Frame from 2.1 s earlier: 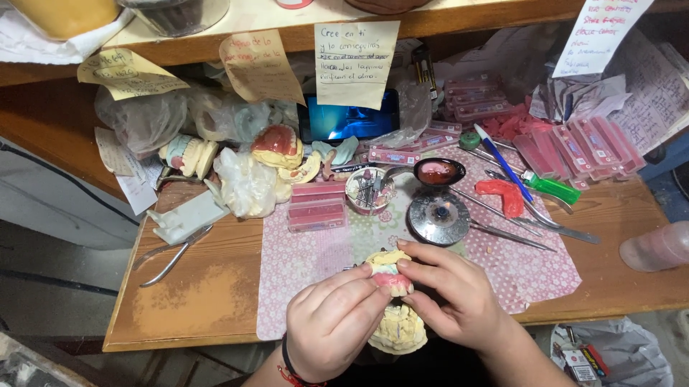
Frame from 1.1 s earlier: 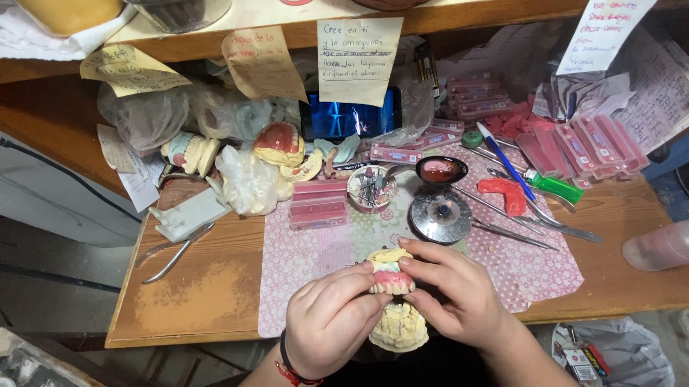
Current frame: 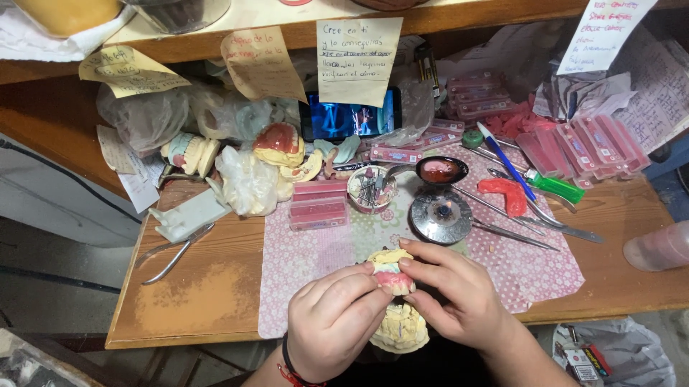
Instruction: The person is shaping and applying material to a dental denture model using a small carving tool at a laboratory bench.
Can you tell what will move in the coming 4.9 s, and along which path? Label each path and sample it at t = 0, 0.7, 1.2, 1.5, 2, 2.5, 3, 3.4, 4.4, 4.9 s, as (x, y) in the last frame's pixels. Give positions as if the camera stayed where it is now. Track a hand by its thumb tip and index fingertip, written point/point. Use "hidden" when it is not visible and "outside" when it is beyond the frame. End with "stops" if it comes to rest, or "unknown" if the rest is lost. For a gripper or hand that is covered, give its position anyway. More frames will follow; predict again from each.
left hand: (385, 299)/(391, 291) (384, 296)/(384, 287) (391, 384)/(376, 249) (395, 339)/(380, 263) (397, 339)/(378, 274) (384, 350)/(384, 262) (380, 312)/(390, 265) stops
right hand: (409, 293)/(403, 265) (410, 295)/(403, 264) (417, 307)/(402, 263) (415, 370)/(404, 272) (412, 347)/(401, 284) (414, 344)/(402, 285) stops

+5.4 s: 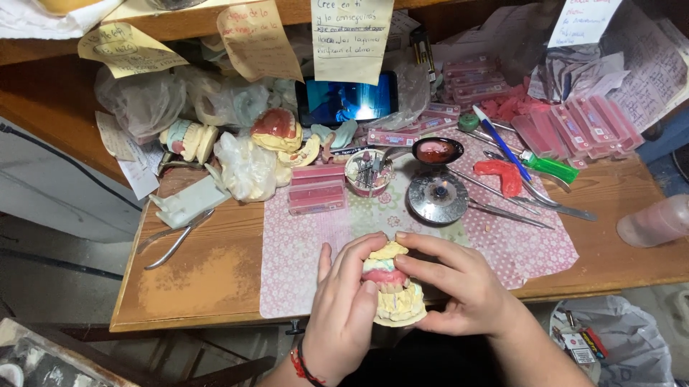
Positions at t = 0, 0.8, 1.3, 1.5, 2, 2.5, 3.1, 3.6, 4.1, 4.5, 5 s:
left hand: (371, 280)/(386, 244) (358, 269)/(383, 244) (362, 268)/(382, 241) (363, 267)/(384, 240) (358, 259)/(378, 229) (361, 265)/(366, 255) (365, 258)/(368, 262) stops
right hand: (408, 317)/(398, 262) (404, 319)/(403, 257) (410, 317)/(400, 256) (414, 318)/(399, 256) (406, 336)/(397, 238) stops

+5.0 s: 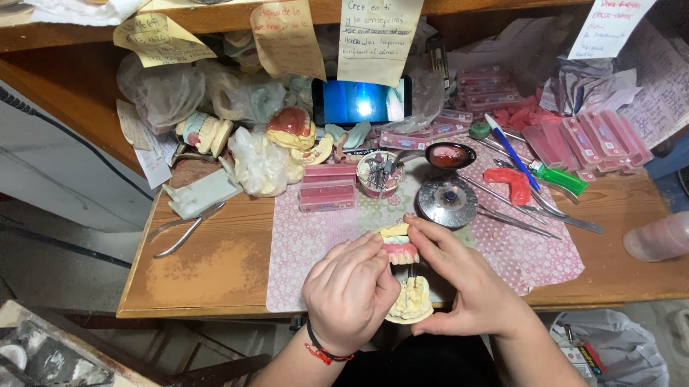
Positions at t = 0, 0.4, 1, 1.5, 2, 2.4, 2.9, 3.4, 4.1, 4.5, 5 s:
left hand: (382, 257)/(385, 261) (382, 256)/(385, 263) (380, 259)/(383, 254) (378, 251)/(385, 252) (379, 249)/(385, 256) (379, 250)/(385, 257) (380, 259)/(387, 249) (375, 252)/(381, 250) (321, 234)/(324, 234) (351, 270)/(397, 215) (399, 267)/(416, 215)
right hand: (410, 332)/(410, 231) (410, 331)/(411, 231) (411, 332)/(410, 230) (409, 332)/(410, 228) (409, 334)/(410, 228) (409, 334)/(411, 228) (413, 334)/(413, 229) (414, 326)/(417, 221) (441, 327)/(454, 216) (529, 228)/(533, 218) (531, 226)/(522, 231)

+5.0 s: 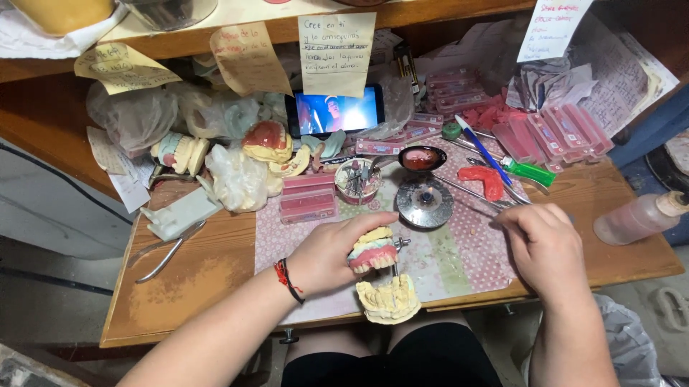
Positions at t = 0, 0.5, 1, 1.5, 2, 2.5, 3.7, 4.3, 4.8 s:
denture model on hinged articulator: (381, 275) (392, 264) (391, 264) (406, 277) (398, 276) stops
thin metal wax carving tool: (496, 212) (520, 243) (470, 227) (476, 220) stops
left hand: (383, 271)/(394, 219) (371, 250)/(381, 213) (372, 253)/(380, 204) (387, 261)/(404, 221) (383, 269)/(399, 225) (387, 271)/(394, 219) (393, 267)/(393, 222) stops
right hand: (507, 220)/(499, 225) (497, 238)/(509, 233) (462, 230)/(462, 209) (481, 214)/(468, 211) (481, 217)/(472, 214) stops

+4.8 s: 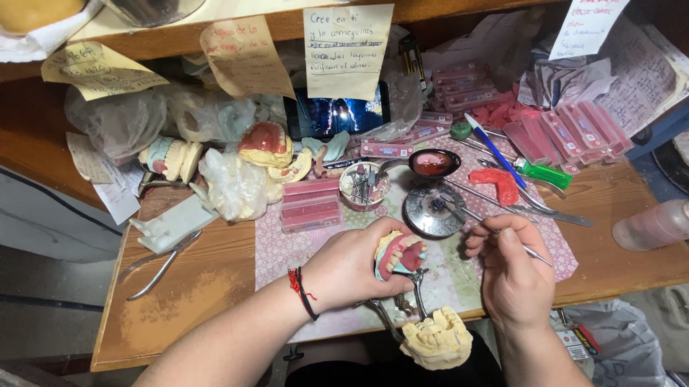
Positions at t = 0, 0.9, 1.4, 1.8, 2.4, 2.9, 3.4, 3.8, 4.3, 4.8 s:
thin metal wax carving tool: (496, 232) (458, 293) (454, 291) (454, 291) (456, 298) (455, 299) (520, 240) (499, 188) (503, 222) (475, 289)
right hand: (505, 230)/(491, 225) (469, 308)/(444, 286) (464, 308)/(440, 288) (464, 308)/(440, 288) (468, 319)/(445, 288) (463, 319)/(440, 288) (542, 247)/(519, 225) (505, 184)/(494, 178) (516, 227)/(502, 215) (475, 299)/(463, 284)

